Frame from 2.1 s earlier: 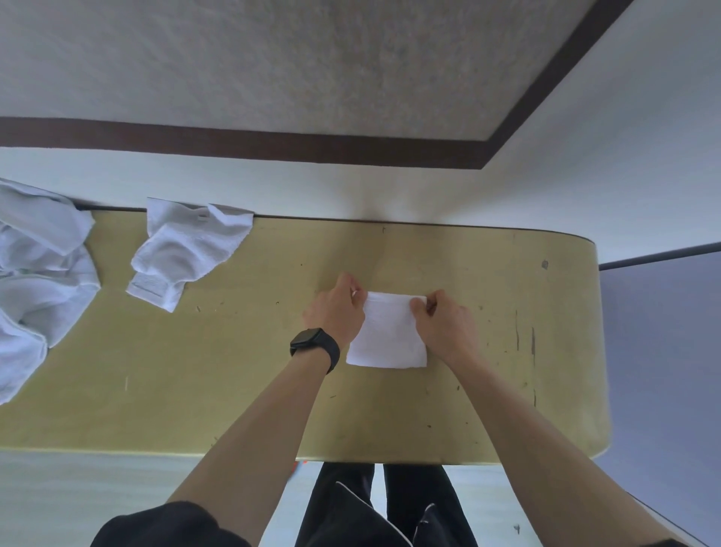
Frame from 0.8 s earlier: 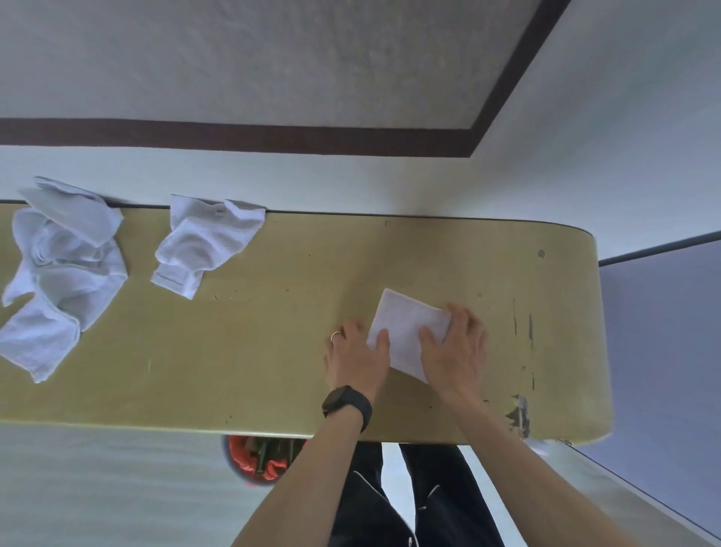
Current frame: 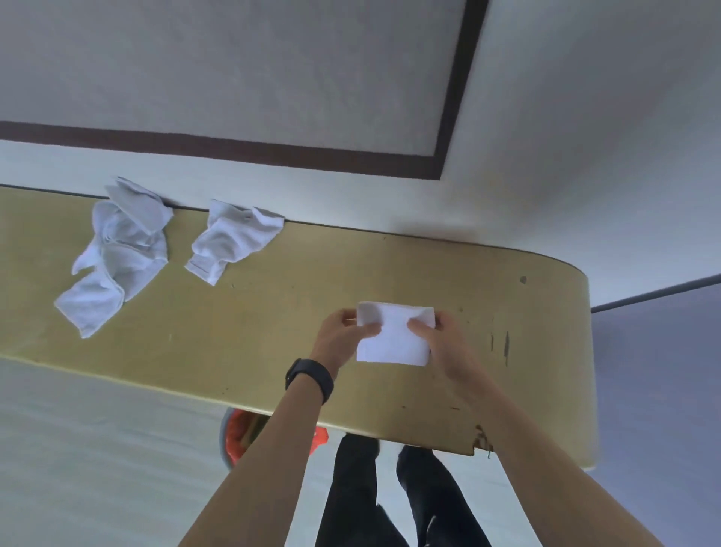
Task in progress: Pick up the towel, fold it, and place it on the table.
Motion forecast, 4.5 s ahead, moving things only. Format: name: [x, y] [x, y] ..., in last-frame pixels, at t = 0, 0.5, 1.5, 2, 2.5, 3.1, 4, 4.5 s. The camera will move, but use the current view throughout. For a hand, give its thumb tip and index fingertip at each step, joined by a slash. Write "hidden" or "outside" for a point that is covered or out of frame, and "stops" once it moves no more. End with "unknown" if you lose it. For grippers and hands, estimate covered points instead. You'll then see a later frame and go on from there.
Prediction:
white towel: [394, 334] outside hidden hidden hidden hidden hidden outside
left hand: [378, 326]/[369, 316] [47, 383]/[75, 394] unknown
right hand: [411, 321]/[411, 320] [153, 329]/[174, 347] unknown

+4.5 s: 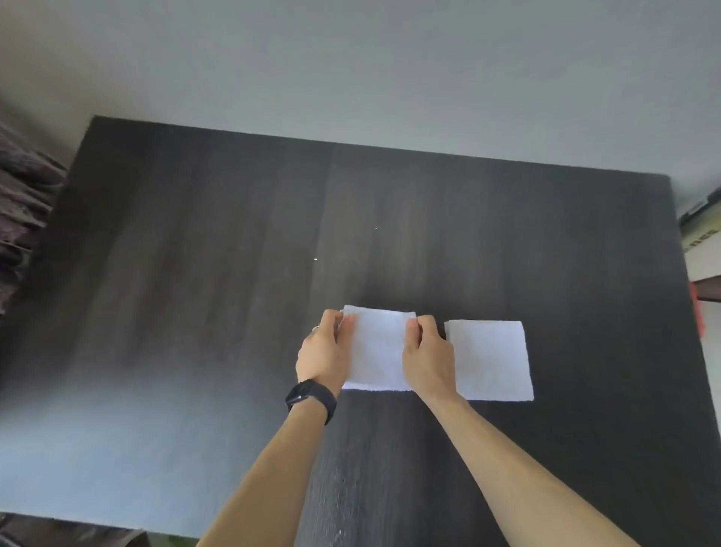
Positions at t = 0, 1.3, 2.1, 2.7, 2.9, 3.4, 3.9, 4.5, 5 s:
white towel: [377, 350] [376, 342] outside hidden hidden hidden hidden hidden hidden
left hand: [344, 318]/[344, 326] [369, 359]/[356, 325] outside unknown
right hand: [416, 320]/[413, 333] [384, 350]/[399, 316] outside unknown

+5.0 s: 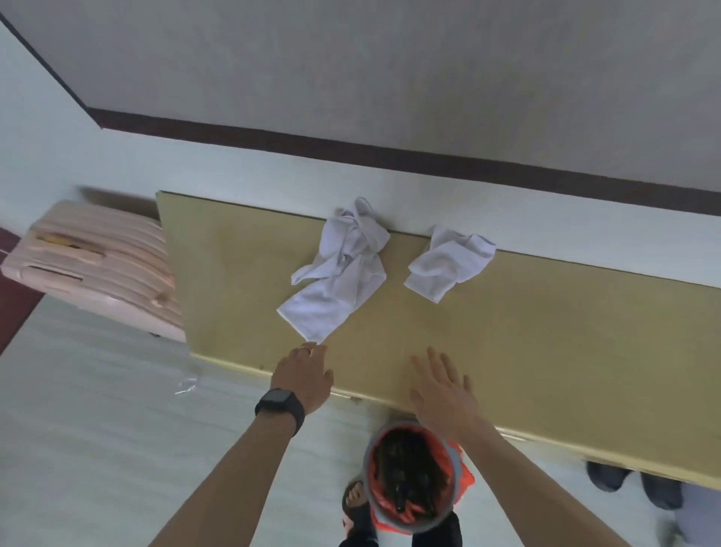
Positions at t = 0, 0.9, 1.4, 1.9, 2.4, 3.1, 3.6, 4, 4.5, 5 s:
white towel: [323, 305] [358, 295] [510, 344] [720, 390] outside [653, 341] [630, 347] [629, 349] [623, 350] [601, 332]
left hand: [330, 365]/[323, 340] [350, 293]/[353, 295] [552, 259]/[549, 264] [688, 336]/[673, 340] [692, 380]/[673, 389] [606, 314]/[593, 311] [579, 350]/[564, 345] [579, 354]/[569, 351] [614, 346]/[588, 319] [598, 306]/[605, 296]
right hand: [414, 388]/[415, 353] [400, 370]/[418, 344] [569, 303]/[554, 293] outside outside outside [707, 381]/[703, 383] [703, 383]/[703, 384] [660, 355]/[661, 333] [645, 382]/[646, 371]

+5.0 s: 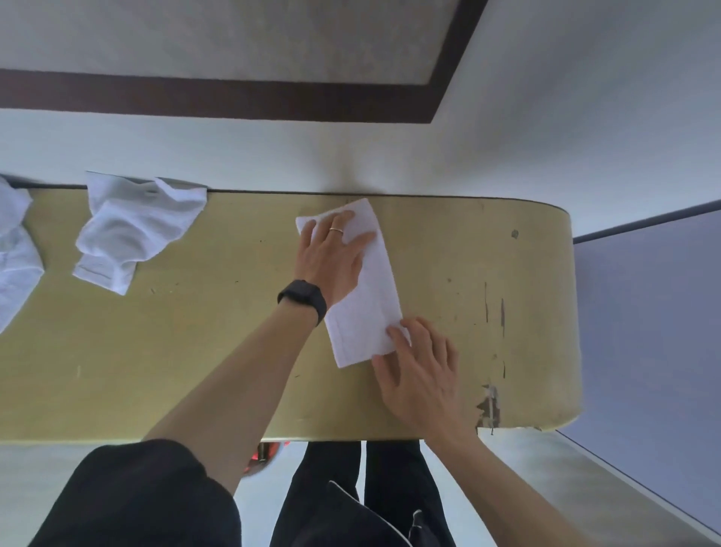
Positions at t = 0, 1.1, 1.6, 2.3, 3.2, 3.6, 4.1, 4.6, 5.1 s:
white towel: [358, 288] [350, 350] [339, 357] [340, 328] [342, 325] [343, 327] [286, 341] outside hidden
left hand: [353, 254]/[366, 236] [303, 442]/[320, 416] [306, 423]/[316, 410] [304, 289]/[312, 283] [315, 306]/[291, 309] [318, 307]/[308, 316] [221, 326]/[231, 325] unknown
right hand: [383, 354]/[397, 333] [380, 433]/[367, 423] [367, 421]/[364, 411] [372, 290]/[365, 287] [363, 315]/[378, 306] [364, 318]/[366, 313] [330, 296]/[334, 318] outside unknown

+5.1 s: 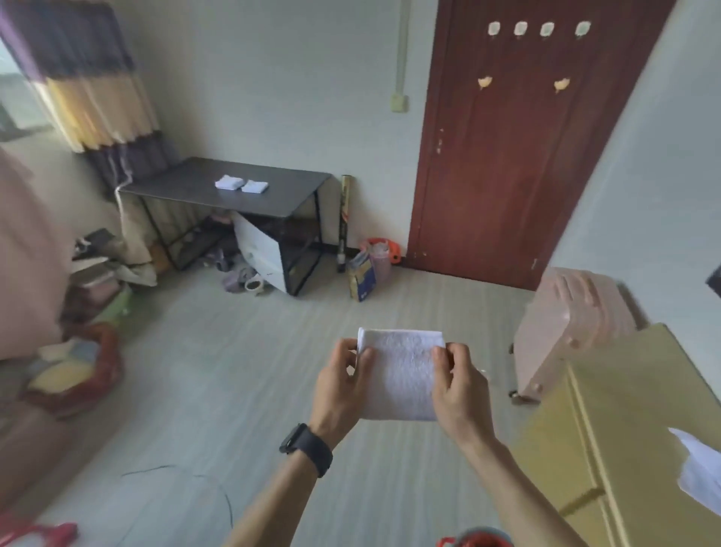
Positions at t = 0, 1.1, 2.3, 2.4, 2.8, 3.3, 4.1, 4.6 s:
white towel: [400, 376] [236, 173] [227, 164] [229, 165] [236, 169] [248, 175] [253, 183] [254, 185]
left hand: [368, 350]/[367, 358] [214, 162]/[216, 167] [217, 158]/[217, 163] [220, 159]/[220, 165] [230, 162]/[229, 170] [243, 171]/[242, 174] [248, 180]/[246, 183] [252, 186]/[253, 180]
right hand: [437, 351]/[438, 364] [253, 160]/[255, 168] [239, 160]/[240, 164] [241, 160]/[241, 164] [247, 164]/[247, 169] [258, 171]/[259, 175] [264, 180]/[265, 183] [257, 184]/[265, 185]

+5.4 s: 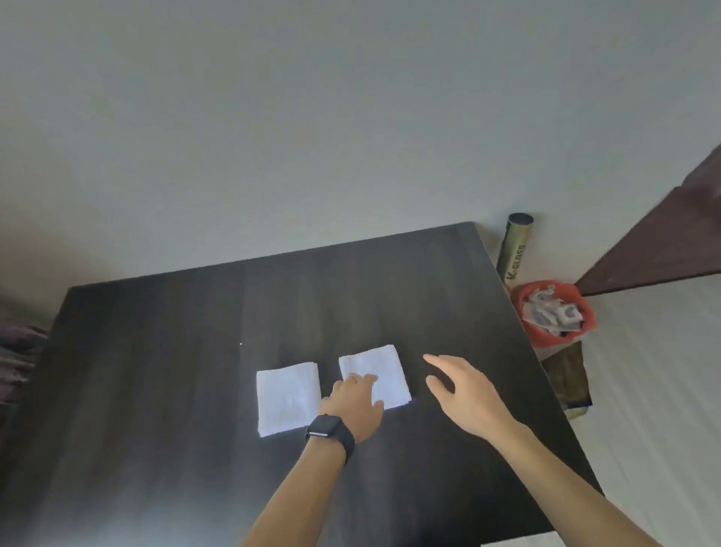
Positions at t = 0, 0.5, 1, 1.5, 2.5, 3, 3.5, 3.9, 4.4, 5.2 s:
left hand: [381, 399]/[375, 376] outside unknown
right hand: [429, 378]/[426, 356] outside unknown

